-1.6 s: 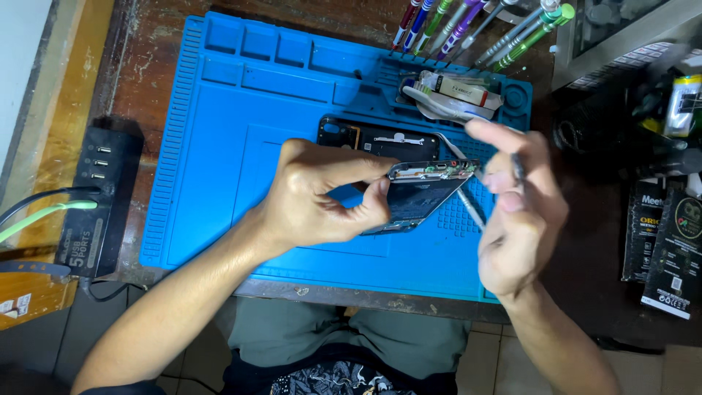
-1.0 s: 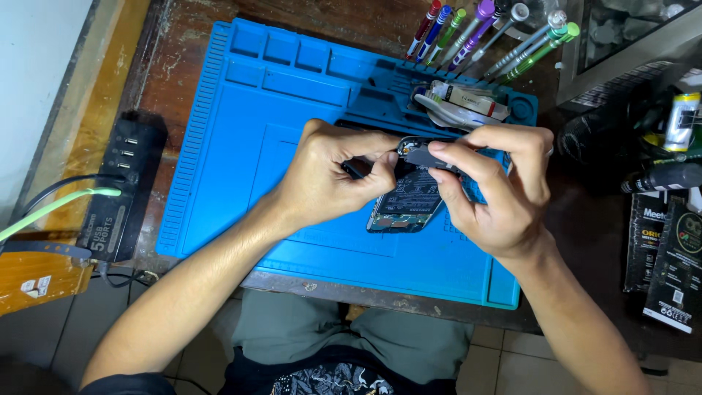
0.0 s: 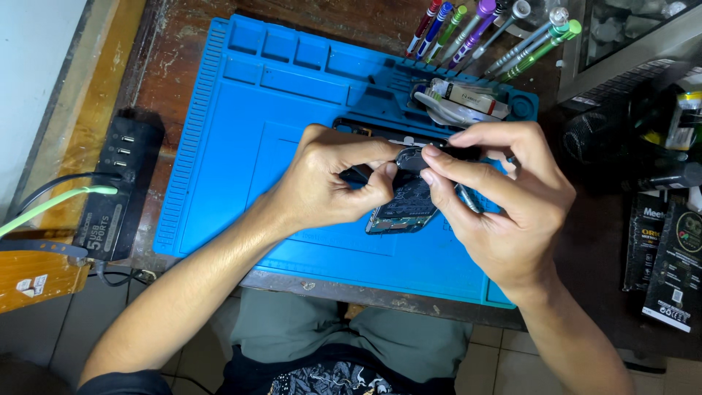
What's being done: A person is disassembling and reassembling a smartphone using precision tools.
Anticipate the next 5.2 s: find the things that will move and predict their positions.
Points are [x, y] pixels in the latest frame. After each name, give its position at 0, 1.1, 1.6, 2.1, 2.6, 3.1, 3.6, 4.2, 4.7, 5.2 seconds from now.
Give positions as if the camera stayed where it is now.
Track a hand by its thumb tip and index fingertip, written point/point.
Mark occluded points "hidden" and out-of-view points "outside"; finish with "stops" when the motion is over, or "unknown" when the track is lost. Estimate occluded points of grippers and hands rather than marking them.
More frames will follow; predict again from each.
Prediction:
opened smartphone with exposed battery: [408, 197] [429, 203] [426, 205] [419, 221] [425, 238] [415, 211] [417, 199] [419, 197] [418, 193] [410, 192]
small black plastic speaker cover: [423, 162] [438, 186] [433, 188] [421, 222] [427, 239] [417, 212] [420, 193] [418, 181] [419, 171] [411, 173]
left hand: [389, 163]/[409, 168] [415, 190]/[417, 180] [417, 189]/[407, 185] [418, 231]/[410, 214] [411, 240]/[412, 226] [408, 217]/[402, 205] [428, 197]/[420, 181] [423, 188]/[417, 180] [426, 178]/[420, 159] [427, 179]/[410, 174]
right hand: [430, 156]/[431, 153] [437, 195]/[442, 172] [445, 187]/[443, 173] [441, 225]/[428, 203] [437, 240]/[429, 220] [457, 217]/[444, 191] [465, 199]/[452, 179] [459, 187]/[452, 169] [457, 179]/[452, 154] [456, 190]/[446, 153]

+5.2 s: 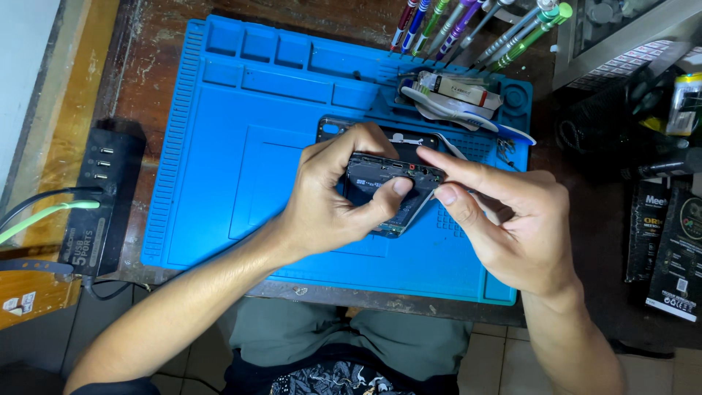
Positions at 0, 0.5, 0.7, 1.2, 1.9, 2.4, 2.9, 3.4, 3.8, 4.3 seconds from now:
opened smartphone with exposed battery: [393, 195] [394, 195] [393, 197] [397, 202] [402, 204] [390, 215] [378, 219] [375, 223] stops
small black plastic speaker cover: [393, 176] [397, 177] [397, 179] [402, 186] [425, 161] [423, 162] [413, 167] [411, 176] [415, 166] [412, 174]
left hand: [407, 182]/[390, 177] [416, 185]/[398, 177] [416, 188]/[401, 180] [410, 198]/[412, 182] [401, 177]/[407, 173] [393, 166]/[417, 177] [394, 166]/[381, 195] [394, 172]/[369, 201] [389, 184]/[409, 182] [383, 188]/[398, 195]
right hand: [441, 190]/[429, 152] [440, 187]/[433, 161] [440, 188]/[432, 161] [435, 187]/[437, 170] [440, 171]/[446, 156] [434, 173]/[432, 153] [417, 180]/[422, 161] [416, 187]/[417, 179] [414, 169]/[419, 140] [411, 179]/[404, 166]

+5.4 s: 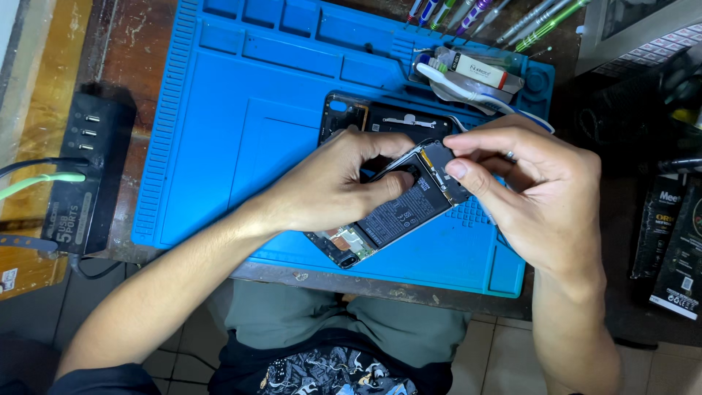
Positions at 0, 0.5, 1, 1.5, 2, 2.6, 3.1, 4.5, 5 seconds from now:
opened smartphone with exposed battery: [395, 206] [404, 202] [404, 202] [398, 202] [391, 205] [388, 205] [387, 212] [408, 196] [407, 202]
small black plastic speaker cover: [443, 169] [446, 165] [441, 163] [428, 160] [421, 163] [416, 163] [411, 171] [426, 179] [416, 191]
left hand: [415, 176]/[443, 164] [424, 175]/[443, 165] [422, 172]/[427, 173] [422, 162]/[409, 181] [417, 161]/[410, 182] [412, 161]/[392, 184] [400, 163]/[375, 191] [408, 181]/[407, 173] [408, 202]/[419, 188]
right hand: [449, 164]/[452, 142] [448, 155]/[455, 144] [445, 152]/[449, 144] [439, 161]/[438, 148] [432, 163]/[432, 159] [426, 166]/[427, 161] [417, 193]/[417, 179] [444, 206]/[460, 203] [453, 217]/[438, 190]

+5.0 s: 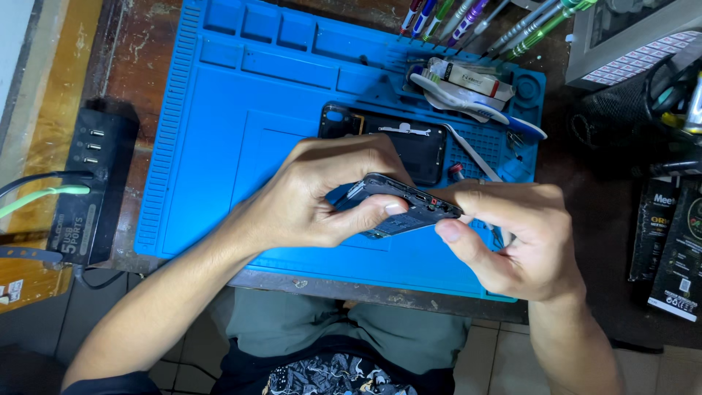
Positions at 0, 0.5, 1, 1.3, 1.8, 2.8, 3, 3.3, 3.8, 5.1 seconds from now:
opened smartphone with exposed battery: [399, 210] [385, 209] [379, 218] [375, 218] [375, 214] [392, 203] [393, 201] [391, 203] [392, 208] [387, 197]
small black plastic speaker cover: [408, 199] [407, 156] [404, 152] [401, 151] [399, 150] [396, 196] [398, 193] [396, 195] [397, 201] [391, 196]
left hand: [399, 210]/[410, 195] [398, 154]/[378, 172] [403, 154]/[391, 171] [400, 150]/[391, 169] [401, 152]/[380, 171] [404, 208]/[403, 203] [406, 205]/[402, 200] [404, 206]/[399, 201] [391, 210]/[397, 200] [416, 213]/[397, 193]
right hand: [445, 224]/[430, 197] [444, 181]/[433, 164] [439, 169]/[422, 167] [436, 169]/[419, 164] [430, 173]/[413, 162] [442, 211]/[424, 186] [445, 208]/[431, 187] [446, 211]/[442, 192] [446, 220]/[427, 197] [435, 215]/[427, 192]

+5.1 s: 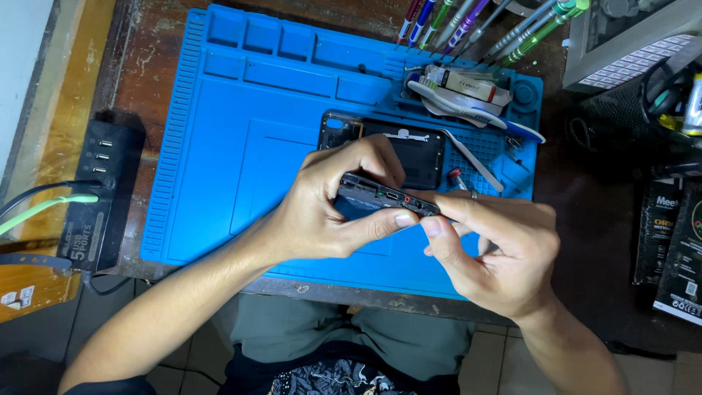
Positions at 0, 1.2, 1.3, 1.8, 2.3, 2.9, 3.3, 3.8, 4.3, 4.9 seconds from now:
opened smartphone with exposed battery: [384, 202] [406, 211] [406, 208] [396, 210] [391, 194] [385, 214] [376, 207] [368, 219] [355, 228] [349, 227]
small black plastic speaker cover: [387, 201] [420, 199] [421, 195] [415, 202] [411, 183] [407, 190] [399, 177] [384, 192] [393, 171] [391, 173]
left hand: [411, 218]/[393, 198] [401, 207]/[427, 196] [404, 205]/[424, 194] [405, 218]/[398, 219] [391, 186]/[378, 200] [402, 205]/[399, 192] [391, 180]/[388, 174] [398, 205]/[403, 191] [382, 169]/[373, 196] [381, 174]/[365, 200]
right hand: [432, 220]/[423, 197] [437, 201]/[437, 184] [439, 198]/[441, 182] [420, 199]/[416, 190] [419, 200]/[420, 160] [423, 204]/[427, 189] [429, 200]/[422, 185] [418, 206]/[418, 188] [411, 181]/[403, 181] [402, 193]/[401, 187]

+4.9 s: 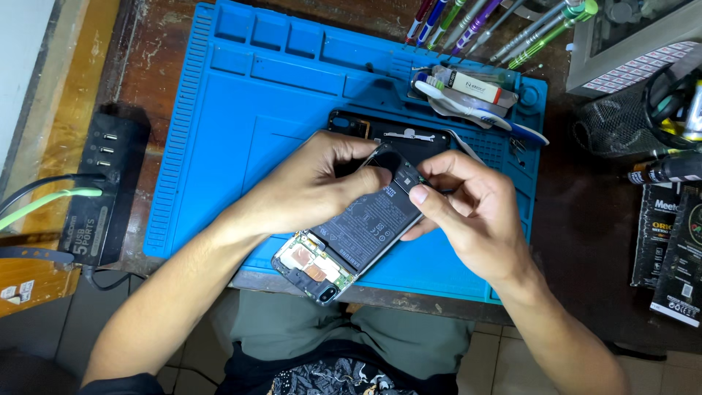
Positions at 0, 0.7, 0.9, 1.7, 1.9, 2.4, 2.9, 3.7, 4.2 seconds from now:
opened smartphone with exposed battery: [358, 225] [352, 224] [349, 224] [342, 228] [341, 226] [336, 230] [337, 226] [333, 228] [344, 233]
small black plastic speaker cover: [400, 171] [398, 181] [397, 181] [394, 192] [394, 191] [391, 200] [397, 203] [392, 212] [402, 222]
left hand: [392, 172]/[375, 197] [398, 187]/[412, 196] [394, 189]/[391, 199] [366, 165]/[375, 206] [366, 168]/[368, 209] [382, 185]/[371, 216] [378, 197]/[341, 205] [380, 205]/[376, 205] [391, 197]/[372, 227]
right hand: [411, 191]/[409, 185] [397, 199]/[407, 204] [393, 199]/[406, 206] [396, 206]/[389, 204] [399, 204]/[392, 202] [392, 210]/[386, 203] [393, 223]/[390, 203] [384, 227]/[411, 225] [397, 233]/[410, 235]

